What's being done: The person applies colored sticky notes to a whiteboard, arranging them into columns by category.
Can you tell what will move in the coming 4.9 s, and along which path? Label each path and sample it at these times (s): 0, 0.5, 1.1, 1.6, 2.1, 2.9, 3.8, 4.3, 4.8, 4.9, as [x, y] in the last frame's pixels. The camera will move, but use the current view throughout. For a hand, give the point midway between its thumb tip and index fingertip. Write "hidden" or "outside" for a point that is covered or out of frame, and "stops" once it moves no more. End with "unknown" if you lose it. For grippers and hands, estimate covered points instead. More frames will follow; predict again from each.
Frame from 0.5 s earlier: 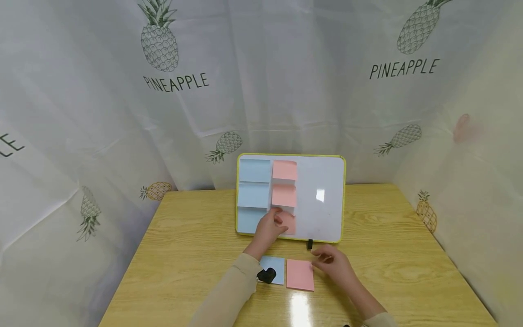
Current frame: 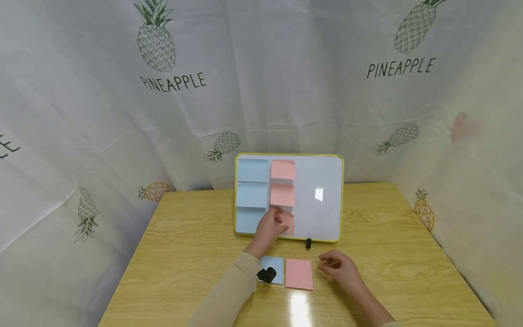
narrow green sticky note pad: hidden [332, 262] [333, 264] [333, 264] [333, 265] [325, 270] [326, 263] [325, 263] [323, 268] [322, 271]
left hand: [287, 221] [292, 221] [299, 223] [314, 243] [322, 267] [320, 276] stops
right hand: [321, 267] [334, 269] [340, 270] [341, 270] [336, 271] [327, 273] [329, 266] [326, 265] [326, 268] [325, 269]

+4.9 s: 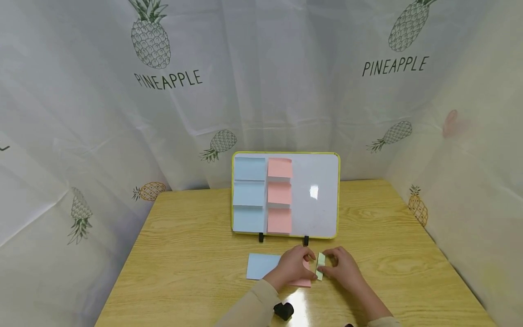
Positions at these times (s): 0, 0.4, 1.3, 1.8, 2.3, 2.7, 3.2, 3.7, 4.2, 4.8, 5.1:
narrow green sticky note: [321, 261] [321, 263] [321, 262] [323, 257] [323, 253] [323, 252] [323, 249] [324, 246] [323, 243] [324, 234] [320, 227]
left hand: [319, 274] [319, 276] [322, 273] [323, 273] [323, 272] [323, 272] [323, 272] [322, 271] [323, 271] [321, 268] [319, 262]
right hand: [323, 266] [323, 267] [326, 261] [327, 257] [329, 253] [330, 250] [330, 245] [331, 242] [332, 237] [333, 228] [330, 223]

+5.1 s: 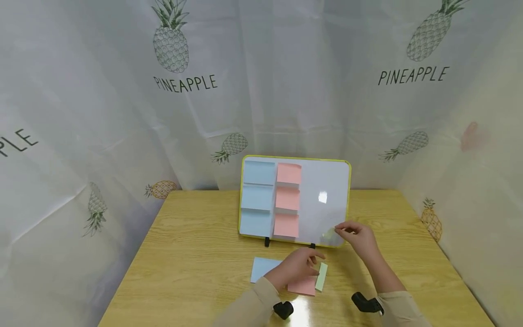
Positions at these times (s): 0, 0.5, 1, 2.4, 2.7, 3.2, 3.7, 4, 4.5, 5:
narrow green sticky note: [328, 234] [327, 212] [324, 199] [314, 179] [312, 177] stops
left hand: [326, 270] [320, 240] [310, 202] [301, 170] [304, 171] [311, 175] [311, 172] [311, 172] [315, 173] [318, 182]
right hand: [339, 231] [336, 221] [329, 209] [319, 186] [316, 184] [316, 185] [316, 185] [315, 187] [323, 198] [331, 212]

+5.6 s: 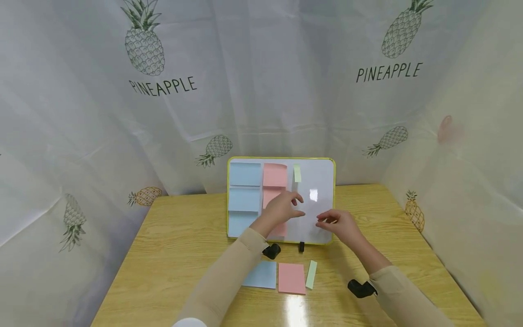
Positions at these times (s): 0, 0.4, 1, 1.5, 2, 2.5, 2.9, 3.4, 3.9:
left hand: [306, 211] [304, 237] [309, 270] [306, 284] [307, 286] [309, 283] [311, 283] [314, 281] [315, 279]
right hand: [320, 224] [319, 242] [315, 266] [311, 281] [311, 280] [311, 277] [314, 272] [317, 266] [318, 263]

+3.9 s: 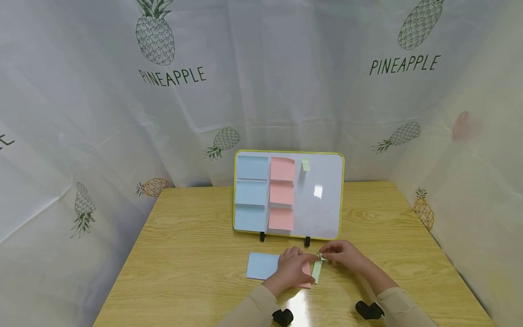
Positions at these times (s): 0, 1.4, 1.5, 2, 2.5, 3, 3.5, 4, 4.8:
narrow green sticky note: [320, 257] [321, 251] [321, 251] [324, 248] [325, 246] [325, 245] [328, 237] [328, 233] [323, 220]
left hand: [321, 274] [319, 270] [319, 270] [320, 272] [320, 272] [320, 273] [321, 274] [321, 276] [313, 248]
right hand: [325, 258] [323, 252] [324, 251] [327, 246] [329, 242] [330, 241] [333, 234] [333, 233] [330, 230]

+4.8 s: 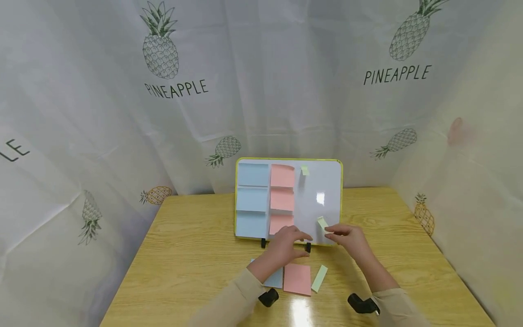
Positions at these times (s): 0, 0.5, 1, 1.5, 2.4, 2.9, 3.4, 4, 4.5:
narrow green sticky note: [323, 224] [314, 213] [309, 205] [306, 199] stops
left hand: [313, 252] [302, 215] [295, 195] [294, 190] [298, 189] [301, 191] stops
right hand: [329, 235] [318, 222] [312, 212] [309, 206] [307, 203] [305, 203] [305, 203] [310, 212] [322, 225]

